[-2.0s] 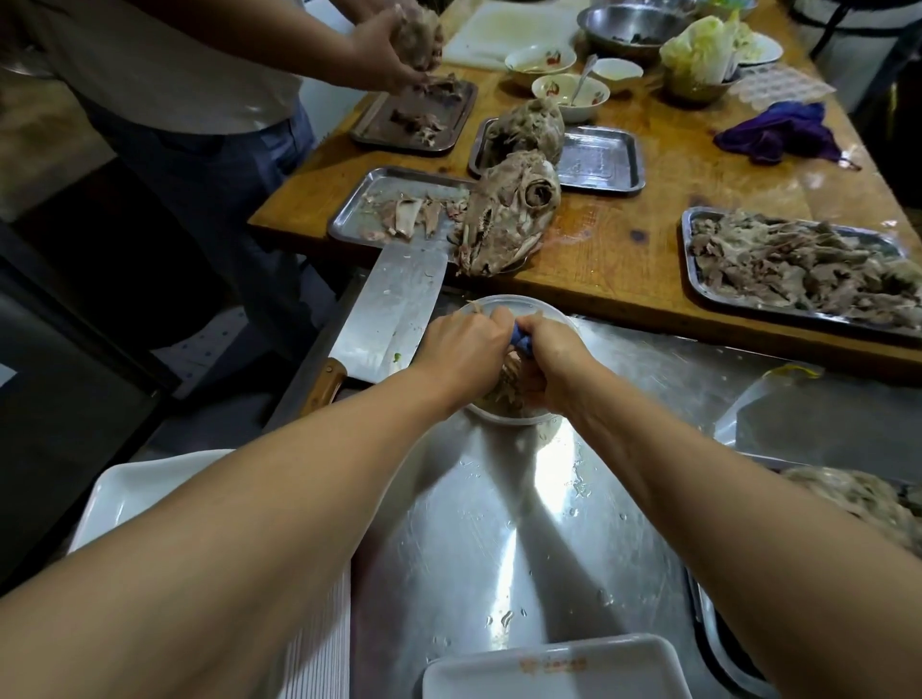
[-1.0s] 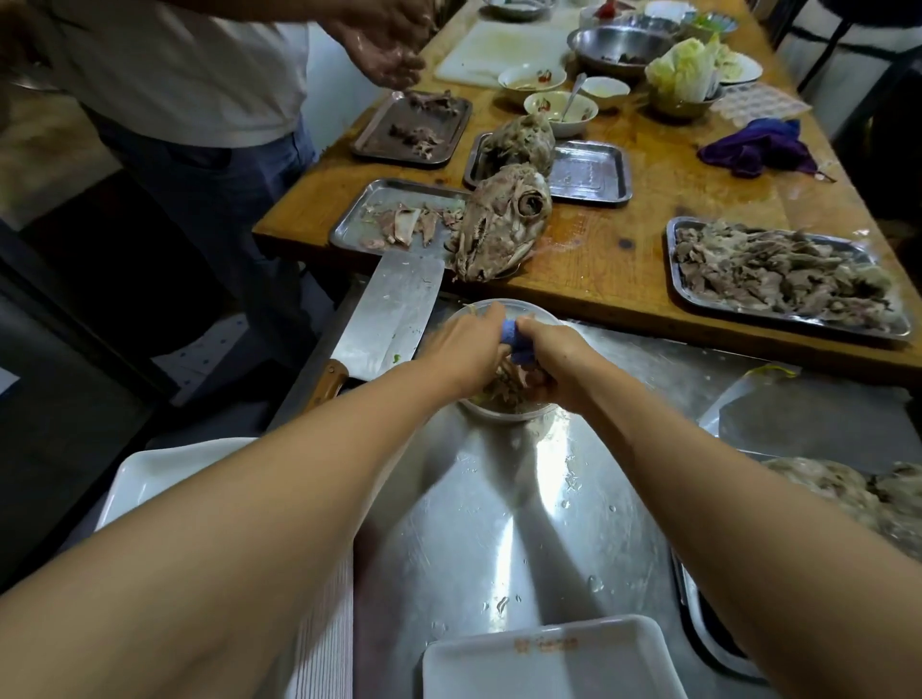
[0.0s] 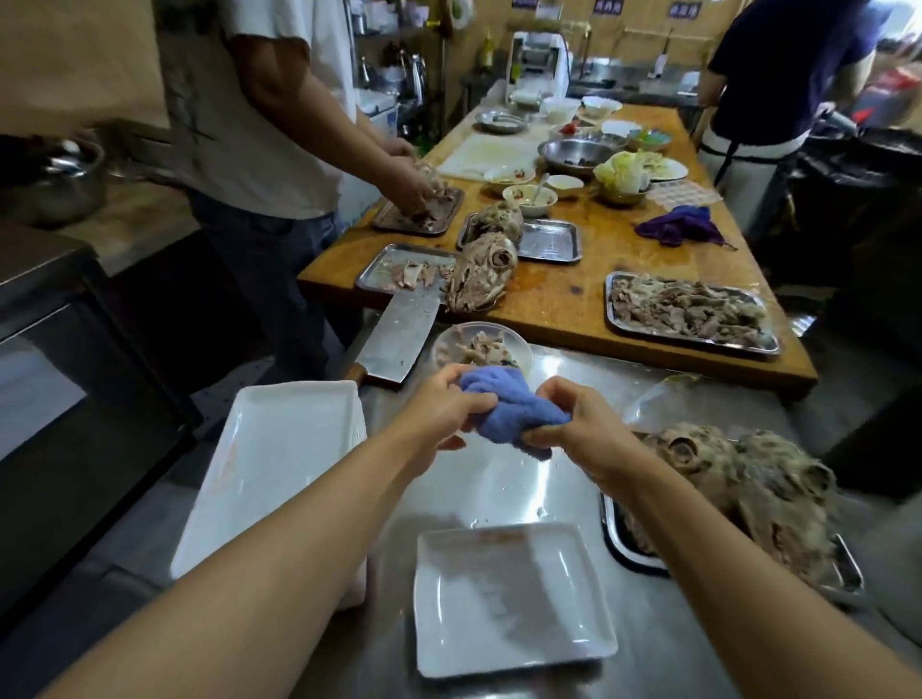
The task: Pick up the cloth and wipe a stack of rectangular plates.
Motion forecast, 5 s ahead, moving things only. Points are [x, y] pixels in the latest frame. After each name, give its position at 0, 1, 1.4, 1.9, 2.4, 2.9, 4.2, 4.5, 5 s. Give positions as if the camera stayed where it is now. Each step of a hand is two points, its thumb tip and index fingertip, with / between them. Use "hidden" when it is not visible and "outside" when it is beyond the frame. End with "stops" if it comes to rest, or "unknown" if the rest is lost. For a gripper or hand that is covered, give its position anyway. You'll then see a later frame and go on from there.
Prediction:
blue cloth: [511, 406] [557, 637] [531, 624] [432, 596] [499, 551] [500, 564] [548, 639] [595, 642] [629, 599]
white rectangular plate with red underside: [510, 597] [486, 566] [498, 563] [515, 566] [503, 569] [501, 565] [504, 567] [495, 568] [484, 569]
left hand: [491, 400]/[495, 376] [413, 643]/[395, 598] [408, 642]/[413, 599] [422, 637]/[419, 616] [425, 645]/[416, 606] [421, 634]/[415, 605] [417, 651]/[423, 616] [421, 646]/[415, 612] [517, 649]/[532, 596]
right hand: [522, 444]/[533, 414] [575, 612]/[573, 616] [536, 661]/[529, 651] [434, 623]/[428, 589] [518, 566]/[512, 549] [506, 601]/[491, 563] [562, 674]/[540, 657] [609, 657]/[597, 647] [668, 627]/[639, 618]

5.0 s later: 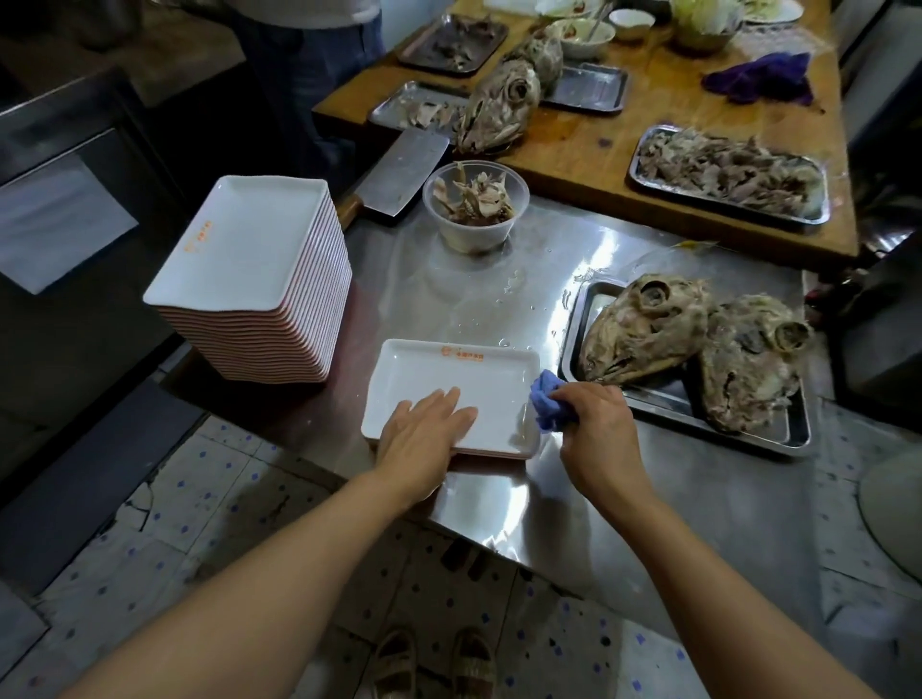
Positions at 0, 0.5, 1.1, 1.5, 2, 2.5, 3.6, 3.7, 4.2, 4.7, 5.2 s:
blue cloth: [549, 401] [579, 369] [283, 292] [213, 313] [291, 312] [324, 350] [282, 266] [264, 263] [392, 271] [298, 337] [306, 301]
white rectangular plate with red underside: [452, 396] [458, 370] [303, 392] [271, 401] [287, 340] [305, 297] [353, 307] [355, 310] [346, 267] [386, 256] [271, 294]
left hand: [446, 433]/[470, 399] [457, 383]/[473, 366] [249, 370]/[257, 348] [211, 367]/[200, 330] [191, 327]/[179, 306] [212, 301]/[224, 295] [241, 237]/[236, 203] [245, 238]/[236, 206] [234, 232]/[218, 224] [272, 241]/[296, 254] [160, 276]/[159, 254]
right hand: [579, 427]/[553, 416] [604, 398]/[583, 368] [306, 300]/[293, 261] [236, 268]/[235, 233] [314, 304]/[337, 260] [333, 324]/[368, 278] [294, 224]/[295, 158] [271, 216]/[276, 162] [420, 262]/[430, 177] [290, 361]/[296, 275] [304, 254]/[328, 169]

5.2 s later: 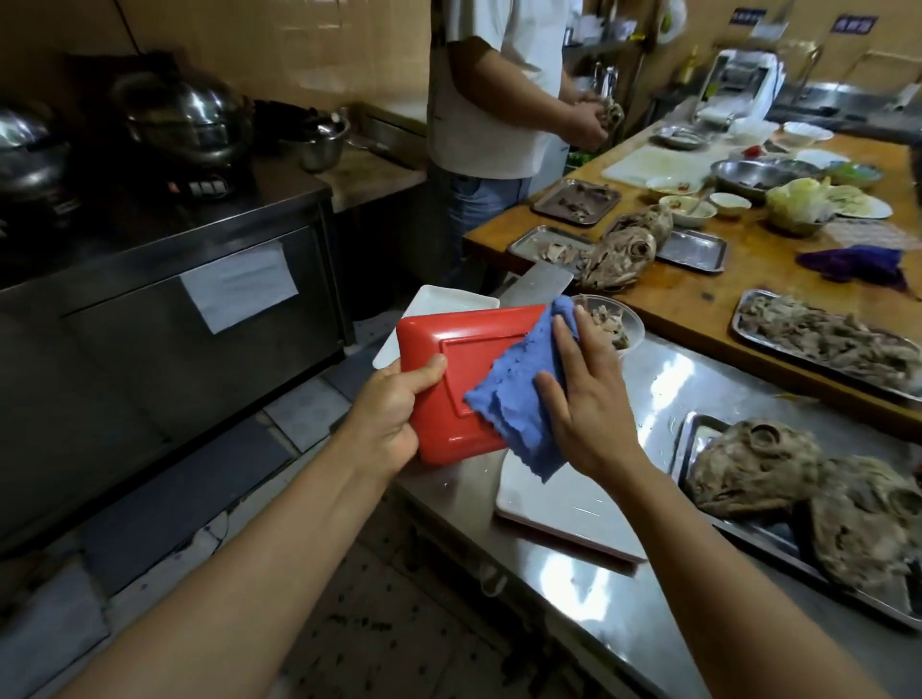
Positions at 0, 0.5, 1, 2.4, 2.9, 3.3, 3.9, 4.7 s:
blue cloth: [526, 392] [551, 384] [566, 386] [625, 450] [610, 504] [576, 507] [531, 446] [567, 483]
white rectangular plate with red underside: [487, 380] [433, 341] [441, 315] [439, 329] stops
left hand: [446, 360]/[450, 346] [382, 317]/[384, 302] [437, 346]/[436, 338] [510, 426]/[518, 400] [498, 490]/[502, 468] [492, 496]/[503, 476] stops
right hand: [539, 362]/[560, 310] [580, 350]/[575, 361] [577, 392]/[580, 368] [642, 451]/[637, 431] [603, 513]/[605, 494] [578, 541]/[568, 525] [525, 462]/[524, 452] [559, 511]/[549, 483]

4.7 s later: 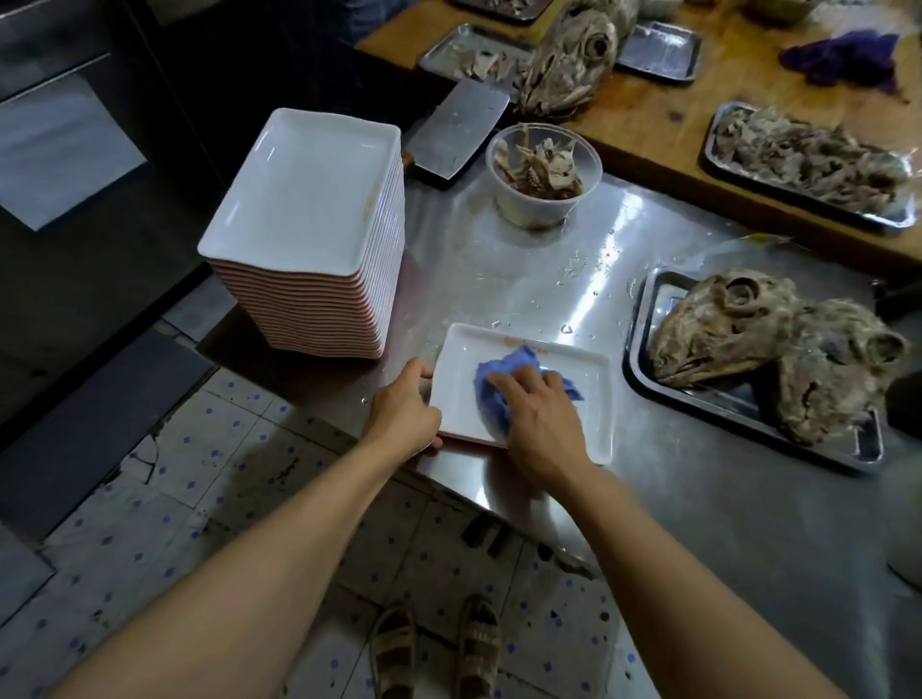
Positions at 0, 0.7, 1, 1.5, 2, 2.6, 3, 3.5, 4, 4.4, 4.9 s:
blue cloth: [511, 379] [589, 390] [581, 428] [617, 436] [675, 430] [689, 350] [503, 214] [527, 209] [557, 311] [626, 303] [639, 280]
white rectangular plate with red underside: [521, 392] [519, 392] [520, 396] [535, 401] [524, 399] [532, 330] [440, 379] [412, 366] [462, 260] [500, 261] [512, 299]
left hand: [425, 413]/[439, 381] [424, 415]/[437, 388] [422, 420]/[435, 389] [492, 416]/[478, 366] [520, 442]/[538, 426] [495, 318]/[505, 304] [407, 330]/[418, 323] [353, 312]/[366, 291] [369, 230]/[374, 211] [384, 183]/[312, 120] [475, 258]/[495, 177]
right hand: [504, 414]/[490, 382] [580, 421]/[570, 389] [587, 453]/[564, 435] [620, 443]/[615, 429] [675, 448]/[671, 426] [667, 364]/[673, 340] [474, 271]/[491, 180] [503, 232]/[522, 152] [514, 326]/[578, 226] [569, 352]/[580, 277] [590, 342]/[585, 223]

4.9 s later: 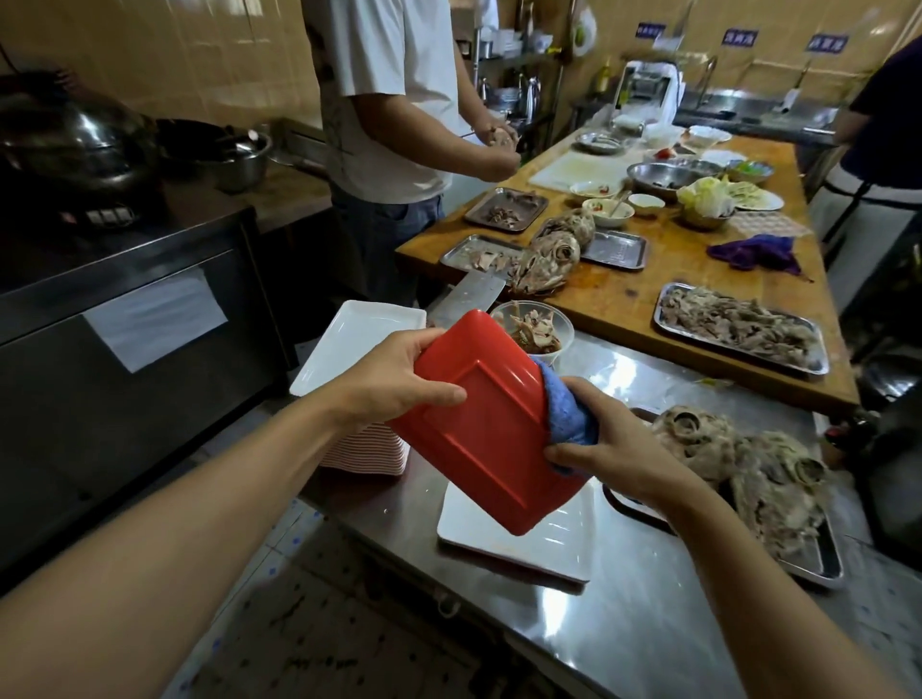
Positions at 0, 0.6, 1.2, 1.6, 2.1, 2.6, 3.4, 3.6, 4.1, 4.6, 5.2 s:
blue cloth: [566, 411] [531, 385] [554, 399] [454, 379] [485, 358] [485, 381] [489, 407] [493, 419] [527, 447] [558, 512] [509, 524]
white rectangular plate with red underside: [490, 421] [454, 410] [480, 386] [472, 392] [401, 393] [340, 322] [349, 358] [358, 355] [362, 348] stops
white rectangular plate with red underside: [519, 529] [519, 529] [519, 529] [519, 529] [519, 529] [519, 529] [519, 529] [519, 529] [519, 529] [511, 510] [518, 513]
left hand: [468, 397]/[479, 355] [414, 388]/[417, 357] [436, 365]/[430, 358] [416, 371]/[430, 360] [335, 379]/[344, 357] [291, 326]/[295, 299] [331, 407]/[350, 394] [345, 405]/[358, 387] [402, 426]/[400, 379] [454, 514]/[441, 497] [436, 521]/[455, 491]
right hand: [542, 450]/[531, 378] [525, 385]/[529, 341] [531, 433]/[539, 374] [423, 415]/[427, 359] [474, 369]/[483, 332] [493, 361]/[482, 356] [491, 396]/[491, 385] [499, 415]/[497, 391] [535, 442]/[539, 430] [555, 532]/[559, 502] [509, 555]/[497, 534]

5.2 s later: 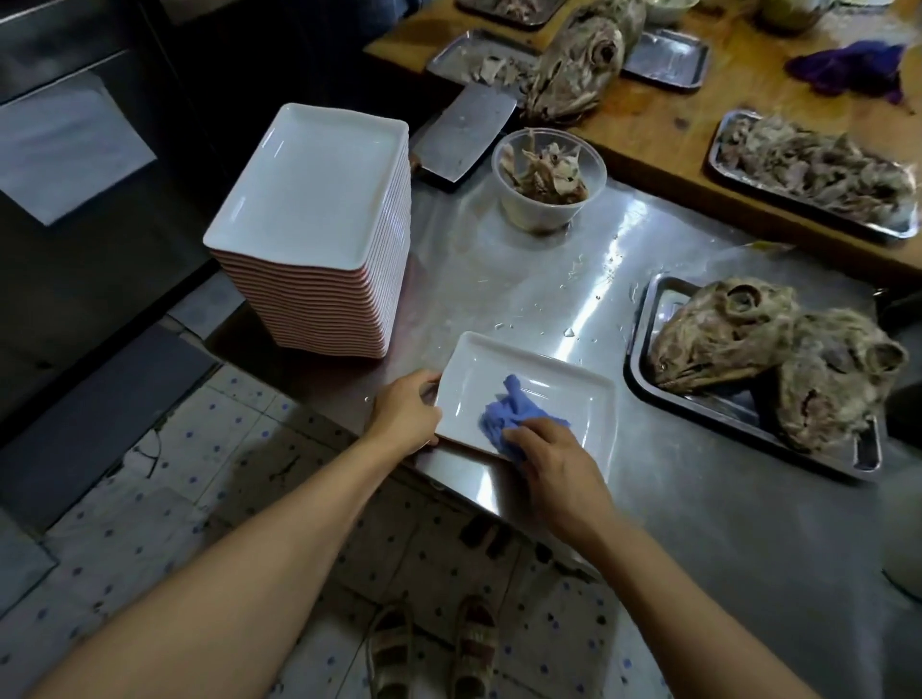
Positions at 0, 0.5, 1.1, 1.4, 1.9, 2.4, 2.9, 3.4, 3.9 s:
blue cloth: [516, 418] [486, 346] [590, 389] [574, 432] [485, 414] [590, 449] [637, 430] [679, 425] [680, 337]
white rectangular plate with red underside: [526, 404] [527, 408] [524, 409] [523, 408] [528, 411] [527, 410] [527, 410] [546, 398] [546, 349]
left hand: [428, 411]/[451, 377] [434, 408]/[451, 373] [431, 415]/[457, 380] [425, 414]/[454, 377] [432, 411]/[459, 378] [428, 410]/[455, 380] [529, 469]/[546, 407] [530, 429]/[569, 410] [527, 326]/[542, 309]
right hand: [516, 453]/[501, 428] [474, 377]/[462, 354] [591, 404]/[591, 383] [571, 448]/[565, 437] [492, 450]/[470, 413] [590, 462]/[565, 434] [652, 436]/[633, 421] [683, 432]/[670, 410] [682, 342]/[693, 309]

